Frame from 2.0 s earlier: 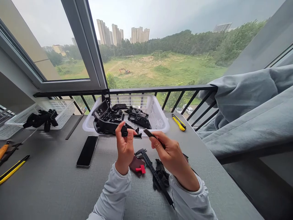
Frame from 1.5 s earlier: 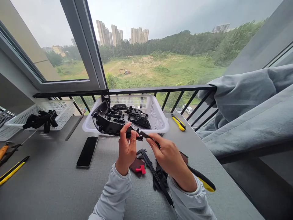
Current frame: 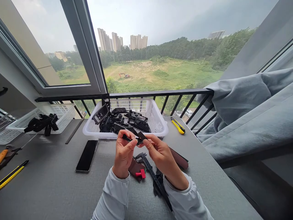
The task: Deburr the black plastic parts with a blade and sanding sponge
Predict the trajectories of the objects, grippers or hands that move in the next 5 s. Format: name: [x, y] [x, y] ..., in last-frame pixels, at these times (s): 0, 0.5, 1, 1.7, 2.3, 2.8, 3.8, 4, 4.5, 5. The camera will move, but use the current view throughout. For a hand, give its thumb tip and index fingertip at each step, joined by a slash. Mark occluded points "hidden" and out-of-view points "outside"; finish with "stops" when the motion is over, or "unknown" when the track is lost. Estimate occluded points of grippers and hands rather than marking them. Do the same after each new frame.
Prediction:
black plastic part: [128, 131] [120, 130] [117, 130] [120, 130] [136, 141] [140, 134] [137, 139] [135, 145] stops
metal file with black and yellow handle: [157, 151] [159, 152] [162, 155] [161, 154] [160, 153] [161, 149] [163, 155] [168, 155] [164, 160] [164, 160]
left hand: [136, 140]/[128, 137] [132, 135]/[127, 136] [133, 135]/[131, 137] [132, 136]/[129, 136] [129, 136]/[129, 130] [129, 133]/[134, 133] [127, 136]/[128, 131] [125, 143]/[131, 138] [125, 146]/[133, 143] [127, 144]/[136, 142]
right hand: [143, 140]/[137, 139] [144, 142]/[141, 145] [144, 144]/[141, 148] [145, 143]/[143, 148] [146, 141]/[140, 144] [150, 137]/[144, 139] [149, 142]/[142, 146] [157, 143]/[150, 143] [145, 154]/[138, 153] [146, 153]/[140, 154]

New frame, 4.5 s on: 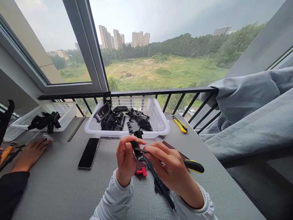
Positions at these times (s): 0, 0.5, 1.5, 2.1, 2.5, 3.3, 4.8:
black plastic part: [136, 142] [136, 142] [134, 141] [134, 134] [132, 131] [130, 133] [118, 165]
metal file with black and yellow handle: [166, 159] [166, 159] [168, 154] [163, 150] [166, 150] [167, 150] [149, 213]
left hand: [127, 144]/[135, 141] [129, 143]/[138, 141] [131, 136]/[130, 137] [136, 132]/[128, 131] [129, 131]/[127, 131] [137, 137]/[136, 134] [114, 182]/[109, 176]
right hand: [147, 153]/[140, 151] [148, 151]/[142, 152] [152, 144]/[147, 144] [148, 139]/[145, 145] [151, 139]/[148, 145] [152, 138]/[147, 138] [138, 180]/[134, 173]

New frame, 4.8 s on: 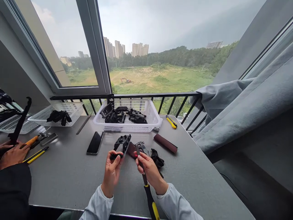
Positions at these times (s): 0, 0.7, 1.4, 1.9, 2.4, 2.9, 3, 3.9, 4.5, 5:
black plastic part: [122, 145] [122, 143] [122, 142] [122, 143] [122, 143] [121, 144] [120, 142] [122, 141] [131, 147] [131, 147]
metal file with black and yellow handle: [144, 177] [137, 177] [140, 179] [138, 178] [138, 178] [141, 177] [141, 177] [141, 178] [139, 181] [139, 181]
left hand: [119, 155]/[115, 154] [127, 152]/[121, 152] [124, 152]/[122, 153] [124, 151]/[122, 154] [124, 151]/[121, 153] [126, 152]/[118, 151] [121, 150]/[114, 147] [116, 145]/[109, 144] [121, 150]/[118, 145] [123, 151]/[123, 151]
right hand: [137, 155]/[133, 153] [129, 156]/[125, 152] [130, 159]/[127, 154] [130, 158]/[126, 154] [130, 159]/[125, 156] [132, 157]/[131, 153] [132, 157]/[131, 153] [131, 158]/[130, 155] [129, 163]/[128, 156] [128, 164]/[126, 156]

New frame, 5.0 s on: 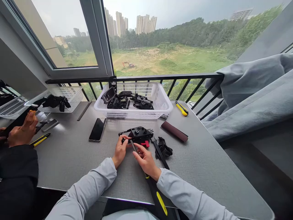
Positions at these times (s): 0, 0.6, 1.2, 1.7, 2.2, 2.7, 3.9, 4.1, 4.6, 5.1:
left hand: [128, 139]/[127, 139] [128, 139]/[128, 140] [128, 140]/[129, 140] [127, 139]/[128, 140] [128, 140]/[128, 140] [129, 140]/[127, 140] [128, 138]/[120, 135] [127, 140]/[122, 136] [127, 144]/[125, 140] [127, 144]/[125, 140]

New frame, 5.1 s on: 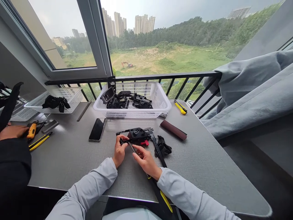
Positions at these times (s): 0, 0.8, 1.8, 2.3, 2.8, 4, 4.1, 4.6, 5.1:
black plastic part: [135, 135] [132, 134] [132, 136] [133, 136] [132, 135] [127, 134] [127, 133] [123, 135] [121, 134]
metal file with black and yellow handle: [145, 170] [145, 167] [145, 167] [145, 168] [145, 168] [150, 163] [150, 163] [148, 166] [148, 166]
left hand: [126, 143]/[125, 139] [127, 138]/[121, 130] [128, 141]/[126, 137] [129, 142]/[127, 138] [129, 140]/[125, 137] [123, 136]/[114, 130] [124, 136]/[113, 130] [136, 144]/[135, 141] [134, 142]/[133, 140]
right hand: [132, 154]/[130, 146] [135, 149]/[134, 143] [133, 151]/[132, 144] [133, 152]/[132, 145] [133, 152]/[133, 145] [143, 139]/[143, 141] [143, 140]/[142, 141] [138, 143]/[138, 143] [144, 140]/[138, 143]

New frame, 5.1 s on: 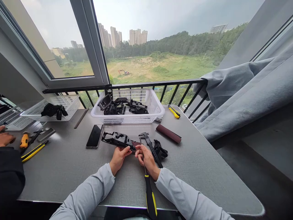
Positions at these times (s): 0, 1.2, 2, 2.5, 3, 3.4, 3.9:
left hand: [131, 147]/[130, 146] [130, 145]/[131, 145] [130, 146]/[131, 145] [130, 145]/[130, 145] [127, 144]/[125, 144] [129, 145]/[126, 144] [126, 142]/[126, 145]
right hand: [141, 145]/[135, 148] [130, 152]/[132, 157] [131, 151]/[132, 155] [131, 151]/[132, 156] [135, 148]/[134, 152] [134, 147]/[134, 148] [131, 149]/[128, 150]

